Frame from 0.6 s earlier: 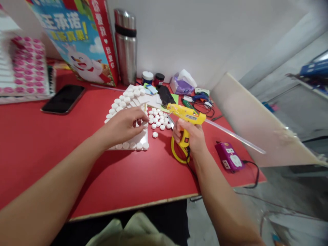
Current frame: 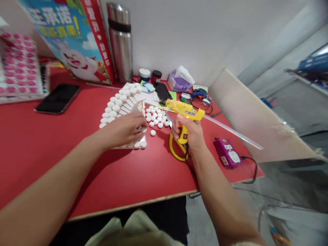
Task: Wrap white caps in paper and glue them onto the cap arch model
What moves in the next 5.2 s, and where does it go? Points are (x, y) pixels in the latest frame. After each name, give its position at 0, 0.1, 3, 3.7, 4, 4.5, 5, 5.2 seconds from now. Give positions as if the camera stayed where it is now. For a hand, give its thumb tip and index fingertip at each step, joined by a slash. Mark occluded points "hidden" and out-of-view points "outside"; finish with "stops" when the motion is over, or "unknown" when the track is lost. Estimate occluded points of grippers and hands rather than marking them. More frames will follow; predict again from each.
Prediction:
white paper-wrapped cap: (153, 133) (153, 133) (153, 133) (153, 133) (153, 133) (156, 131) (157, 125) (158, 125)
left hand: (145, 131)/(144, 130) (144, 131)/(144, 130) (139, 124)/(144, 126) (135, 125)/(144, 130) unknown
right hand: (177, 116)/(179, 128) (177, 116)/(179, 128) (178, 115)/(179, 128) (178, 115)/(179, 127) (179, 113)/(179, 124) (180, 112)/(179, 123) (169, 120)/(174, 118) (163, 127)/(171, 120)

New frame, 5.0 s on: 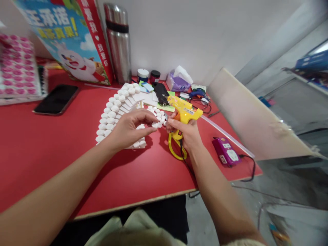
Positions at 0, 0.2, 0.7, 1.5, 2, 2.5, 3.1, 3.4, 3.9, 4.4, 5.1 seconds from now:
yellow hot glue gun: (184, 111) (181, 112) (177, 114) (178, 112) (183, 111) (177, 116) (174, 118) stops
white paper-wrapped cap: (156, 125) (156, 125) (156, 126) (157, 125) (149, 116) (145, 111) stops
left hand: (158, 128)/(159, 123) (160, 128)/(161, 121) (161, 129)/(160, 123) (161, 127)/(157, 124) (151, 118)/(150, 112) (145, 112)/(144, 109) (143, 112)/(143, 108) (144, 112)/(144, 108) (144, 112)/(142, 106) stops
right hand: (168, 119)/(172, 117) (162, 126)/(169, 120) (159, 126)/(166, 121) (159, 124)/(166, 121) (175, 111)/(170, 118) (170, 120)/(172, 132) (165, 123)/(165, 128) (166, 122)/(168, 131) (165, 123)/(170, 134) stops

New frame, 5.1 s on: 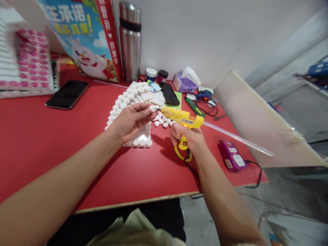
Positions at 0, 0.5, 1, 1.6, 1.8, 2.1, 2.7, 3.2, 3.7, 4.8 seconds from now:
yellow hot glue gun: (184, 119) (183, 120) (184, 119) (185, 119) (185, 119) (185, 119) (185, 118) (191, 115) stops
white paper-wrapped cap: (153, 109) (152, 109) (152, 108) (153, 109) (153, 109) (154, 109) (152, 107) (149, 120) (148, 129) (149, 134)
left hand: (153, 111)/(150, 106) (152, 111)/(150, 106) (151, 110)/(150, 106) (153, 111)/(151, 106) (152, 111)/(151, 106) (152, 111)/(151, 106) (152, 109)/(150, 105) (149, 123)/(153, 119) (147, 130)/(149, 131) (149, 134)/(152, 137)
right hand: (174, 123)/(178, 134) (173, 124)/(173, 130) (174, 124)/(176, 132) (174, 124)/(175, 129) (174, 123)/(175, 129) (174, 124)/(175, 130) (175, 122)/(179, 132) (182, 116)/(182, 129) stops

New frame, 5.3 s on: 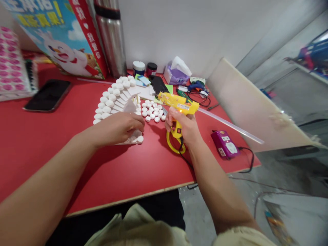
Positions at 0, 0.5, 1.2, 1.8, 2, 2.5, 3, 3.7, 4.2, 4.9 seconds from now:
yellow hot glue gun: (179, 105) (180, 105) (180, 105) (180, 105) (180, 106) (180, 106) (181, 105) (202, 100) (202, 98) (193, 101)
left hand: (139, 133)/(144, 136) (138, 128)/(137, 126) (137, 127)/(135, 131) (138, 127)/(136, 131) (137, 127)/(138, 128) (137, 127)/(139, 129) (137, 127)/(141, 128) (142, 96)/(148, 99) (152, 96)/(158, 99) (156, 114)/(163, 116)
right hand: (169, 107)/(172, 123) (169, 107)/(172, 123) (170, 106)/(173, 123) (170, 107)/(172, 123) (170, 107)/(172, 123) (170, 106)/(172, 122) (171, 106)/(173, 121) (195, 92)/(191, 107) (196, 91)/(191, 106) (185, 94)/(183, 109)

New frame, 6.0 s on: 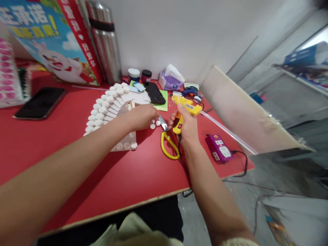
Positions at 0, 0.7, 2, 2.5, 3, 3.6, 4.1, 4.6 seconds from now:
yellow hot glue gun: (187, 107) (187, 107) (174, 109) (181, 107) (168, 113) (164, 122) stops
white paper-wrapped cap: hidden (125, 105) (128, 112) (141, 115) (133, 115) stops
left hand: (152, 120)/(154, 124) (127, 108)/(126, 100) (130, 112)/(131, 108) (144, 116)/(145, 113) (134, 116)/(134, 112) (135, 115)/(136, 114) stops
right hand: (178, 100)/(176, 114) (178, 101)/(176, 114) (165, 108)/(163, 119) (173, 103)/(171, 114) (158, 115)/(157, 123) (156, 126)/(157, 137) (154, 128)/(158, 141) (154, 128)/(158, 141)

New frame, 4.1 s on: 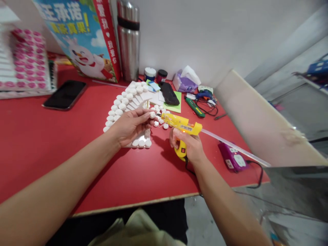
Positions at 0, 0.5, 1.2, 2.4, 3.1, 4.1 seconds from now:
yellow hot glue gun: (182, 125) (182, 125) (182, 125) (194, 121) stops
white paper-wrapped cap: (152, 115) (152, 114) (153, 115) (149, 122) (148, 134) (149, 135)
left hand: (153, 115)/(154, 114) (154, 114)/(153, 114) (155, 114)/(154, 115) (151, 125)/(153, 123) (148, 138)/(149, 138) (151, 142)/(150, 141)
right hand: (173, 129)/(175, 142) (173, 129)/(175, 143) (173, 129)/(175, 144) (186, 124)/(184, 135) (187, 122)/(186, 136) (188, 121)/(186, 135)

